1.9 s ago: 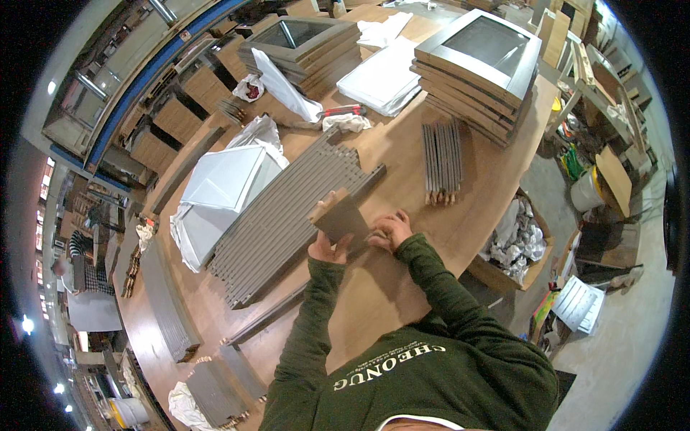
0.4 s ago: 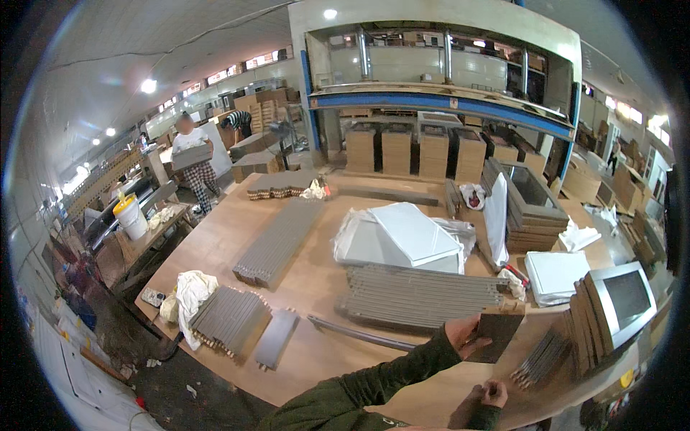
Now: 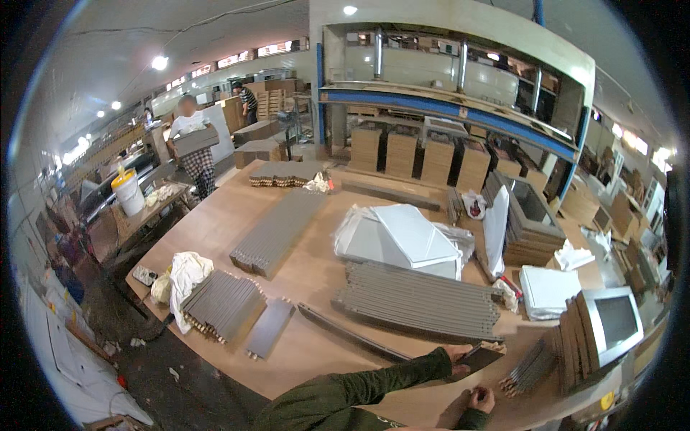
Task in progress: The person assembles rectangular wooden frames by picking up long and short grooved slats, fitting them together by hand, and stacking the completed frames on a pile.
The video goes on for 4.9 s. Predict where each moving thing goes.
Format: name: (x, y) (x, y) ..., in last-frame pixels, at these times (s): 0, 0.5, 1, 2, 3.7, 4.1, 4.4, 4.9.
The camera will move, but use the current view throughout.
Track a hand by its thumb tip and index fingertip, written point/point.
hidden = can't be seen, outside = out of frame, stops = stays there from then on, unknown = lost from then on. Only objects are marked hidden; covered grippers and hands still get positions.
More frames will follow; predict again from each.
short grey slat with tenons: (478, 359) (479, 361) (509, 328) (486, 370) (515, 349) (512, 357) (512, 364) (509, 354)
long grey grooved slat: (367, 344) (360, 344) (394, 337) (407, 352) (407, 347) (416, 351) (433, 352) (408, 359)
left hand: (469, 366)/(475, 353) (476, 358)/(483, 348) (502, 334)/(508, 312) (458, 368)/(466, 357) (306, 336)/(299, 324) (344, 314)/(348, 295) (397, 270)/(392, 264) (403, 259)/(394, 258)
right hand: (478, 389)/(480, 388) (492, 385)/(494, 383) (511, 389)/(516, 384) (490, 386)/(507, 381) (506, 346)/(532, 347) (489, 366)/(506, 367) (491, 375)/(501, 374) (478, 368)/(499, 371)

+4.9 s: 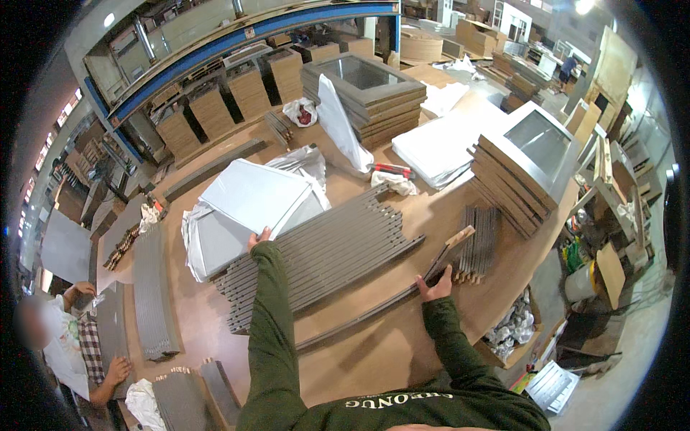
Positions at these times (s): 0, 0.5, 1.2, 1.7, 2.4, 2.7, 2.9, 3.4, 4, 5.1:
clear glass pane: (254, 195) (252, 199) (284, 235) (308, 287) (345, 321) (337, 334) (330, 341) (307, 345) (255, 353) (255, 353)
white wrapping paper sheet: (254, 196) (252, 200) (284, 237) (296, 282) (392, 314) (393, 320) (395, 314) (410, 325) (409, 336) (372, 376)
left hand: (265, 226)/(258, 229) (253, 233)/(251, 237) (303, 285)/(304, 284) (298, 352)/(296, 339) (273, 348)/(276, 326) (277, 351)/(282, 349) (280, 353)/(287, 351) (256, 366)/(268, 360) (197, 380)/(209, 370) (217, 376)/(229, 379)
right hand: (422, 276)/(446, 262) (416, 274)/(442, 259) (418, 272)/(447, 257) (433, 303)/(441, 287) (408, 334)/(400, 319) (411, 327)/(378, 322) (389, 333)/(362, 334) (395, 347)/(377, 342) (384, 358)/(371, 351) (387, 368)/(380, 360)

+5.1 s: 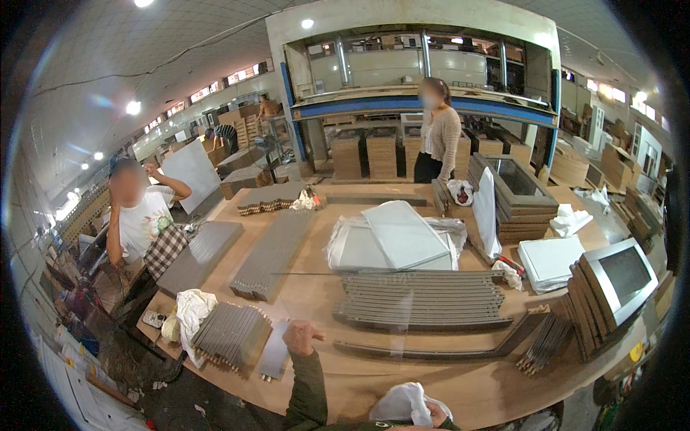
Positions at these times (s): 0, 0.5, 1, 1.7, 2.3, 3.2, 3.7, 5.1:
clear glass pane: (356, 323) (373, 324) (379, 322) (385, 321) (348, 307) (358, 321) (360, 323) (364, 324)
white wrapping paper sheet: (408, 406) (420, 405) (519, 388) hidden hidden (452, 378) (435, 383) hidden
left hand: (308, 324)/(314, 332) (308, 323)/(311, 325) (302, 322)/(303, 325) (305, 320)/(306, 325) (307, 320)/(302, 324) (289, 315)/(294, 317) (296, 319)/(301, 321) (288, 328)/(289, 327)
right hand: (421, 409)/(419, 401) (433, 402)/(424, 399) (490, 392)/(485, 373) (444, 413)/(432, 397) outside (454, 380)/(450, 376) (451, 370)/(434, 375) (515, 334)/(548, 319)

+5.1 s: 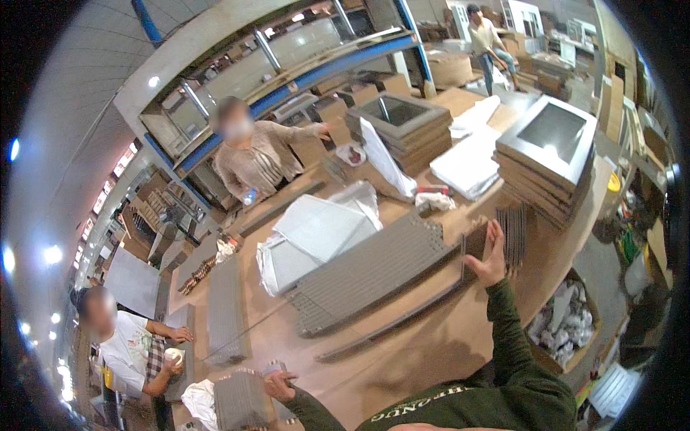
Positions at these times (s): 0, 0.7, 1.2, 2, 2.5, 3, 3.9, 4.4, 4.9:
clear glass pane: (329, 329) (335, 323) (329, 317) (328, 321) (332, 311) (364, 283) (407, 284) (382, 292) (389, 300)
left hand: (271, 373)/(272, 372) (292, 367)/(291, 371) (300, 364)/(299, 367) (300, 367)/(302, 370) (310, 356)/(307, 358) (316, 320)/(294, 314) (392, 298)/(382, 281) (309, 338)/(287, 308) (292, 322)/(306, 316)
right hand: (466, 258)/(493, 225) (462, 256)/(483, 233) (465, 253)/(490, 230) (459, 253)/(480, 228) (466, 253)/(487, 228) (460, 253)/(484, 224) (464, 231)/(476, 221) (466, 232)/(477, 219) (473, 223)/(480, 213)

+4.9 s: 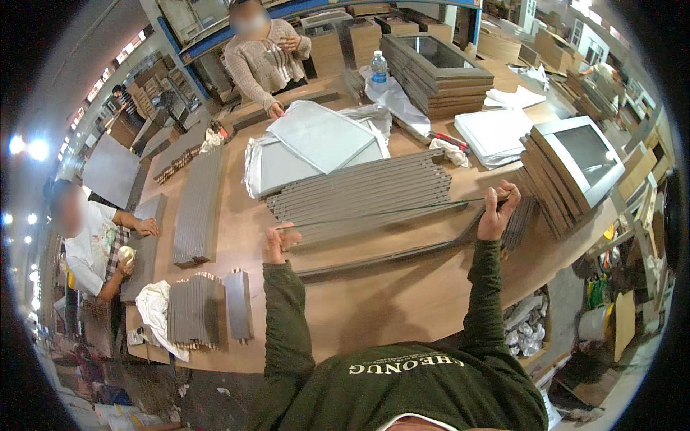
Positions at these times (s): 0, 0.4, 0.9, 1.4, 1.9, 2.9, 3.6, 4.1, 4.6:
short grey slat with tenons: (238, 306) (238, 306) (238, 306) (230, 279) (249, 244) (265, 257) (250, 257) hidden hidden
left hand: (269, 231)/(285, 227) (273, 233)/(281, 235) (261, 266)/(245, 254) (254, 288)/(229, 271) (278, 251)/(255, 232) (251, 253)/(264, 241) (266, 248)/(256, 243) (230, 235)/(247, 218) (247, 246)/(247, 228)
right hand: (493, 190)/(503, 185) (491, 192)/(503, 184) (493, 190)/(505, 186) (490, 189)/(500, 185) (490, 187)/(500, 185) (489, 189)/(498, 187) (494, 185)/(514, 176) (219, 253)/(211, 222) (239, 254)/(238, 246)

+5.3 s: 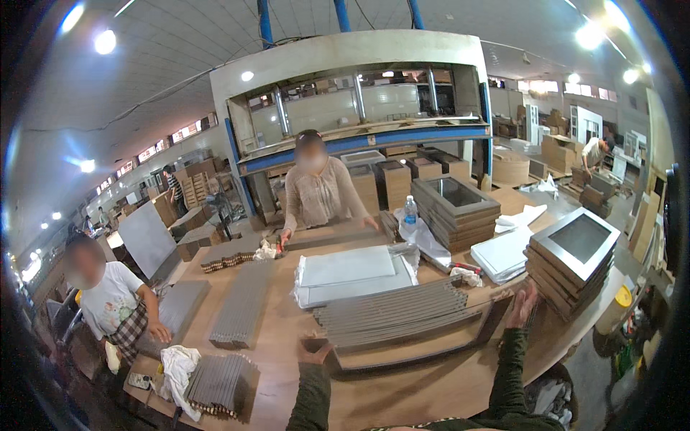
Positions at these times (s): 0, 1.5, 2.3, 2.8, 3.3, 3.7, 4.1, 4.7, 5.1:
short grey slat with tenons: (495, 318) (502, 308) (506, 333) (502, 329) (497, 310) (493, 302) (487, 302) (494, 303) (501, 298)
long grey grooved slat: (410, 361) (408, 354) (414, 381) (416, 370) (418, 359) stops
clear glass pane: (410, 337) (405, 341) (417, 370) (416, 362) (415, 337) (424, 327) stops
short grey slat with tenons: (317, 350) (306, 368) (314, 376) (311, 370) (340, 357) stops
long grey grooved slat: (405, 335) (405, 335) (411, 335) (409, 347) (392, 266) (449, 285) (428, 292) (426, 302) (444, 293)
left hand: (330, 344)/(312, 333) (287, 359)/(297, 354) (348, 356)/(338, 353) (345, 370)/(348, 352) (290, 325)/(288, 302) (319, 332)/(329, 306) (330, 330)/(341, 305) (340, 323)/(359, 300) (340, 329)/(358, 304)
right hand: (520, 291)/(523, 281) (514, 293)/(519, 287) (512, 317)/(511, 316) (508, 314)/(509, 312) (500, 290)/(508, 285) (485, 288)/(500, 278) (478, 291)/(497, 280) (507, 279)/(518, 265) (499, 246)/(505, 240)

